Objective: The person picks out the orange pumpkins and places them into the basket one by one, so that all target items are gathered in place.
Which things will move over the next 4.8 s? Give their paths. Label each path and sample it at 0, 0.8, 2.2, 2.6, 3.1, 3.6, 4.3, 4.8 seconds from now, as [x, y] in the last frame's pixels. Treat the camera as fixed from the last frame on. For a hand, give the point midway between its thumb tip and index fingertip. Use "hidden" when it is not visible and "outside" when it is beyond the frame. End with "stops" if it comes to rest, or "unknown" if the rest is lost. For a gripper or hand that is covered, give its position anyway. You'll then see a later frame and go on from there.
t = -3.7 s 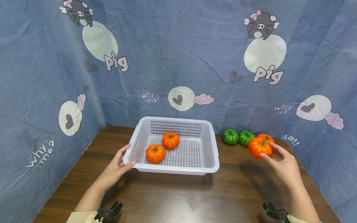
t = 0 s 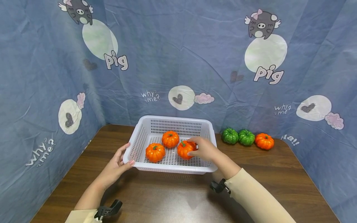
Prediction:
right hand: [182, 147] [181, 150] [182, 151] [184, 148] [191, 144] [201, 143] [222, 141] [240, 139]

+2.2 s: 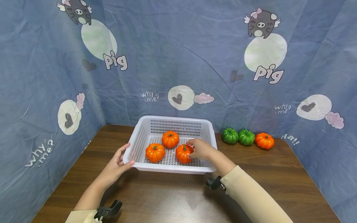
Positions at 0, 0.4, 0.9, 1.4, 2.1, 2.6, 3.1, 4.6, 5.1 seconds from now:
right hand: [182, 151] [184, 148] [191, 144] [201, 143] [222, 141] [240, 139] [256, 140] [264, 139] [263, 139]

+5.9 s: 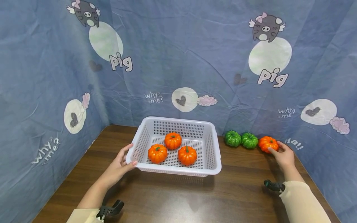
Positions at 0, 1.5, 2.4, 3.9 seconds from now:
orange toy pumpkin: [268, 145] [268, 148] [258, 148] [229, 134]
right hand: [267, 144] [266, 147] [256, 147] [228, 131]

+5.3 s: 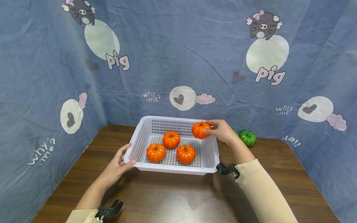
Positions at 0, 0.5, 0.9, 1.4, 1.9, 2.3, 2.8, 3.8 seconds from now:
orange toy pumpkin: [201, 130] [197, 132] [194, 135] [191, 138] [189, 139] stops
right hand: [199, 126] [193, 129] [189, 131] [186, 134] [185, 135] [184, 136] [185, 137] [189, 131]

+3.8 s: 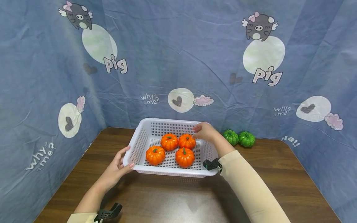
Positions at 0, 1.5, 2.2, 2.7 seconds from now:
right hand: [187, 133] [208, 135] [226, 136] [242, 141]

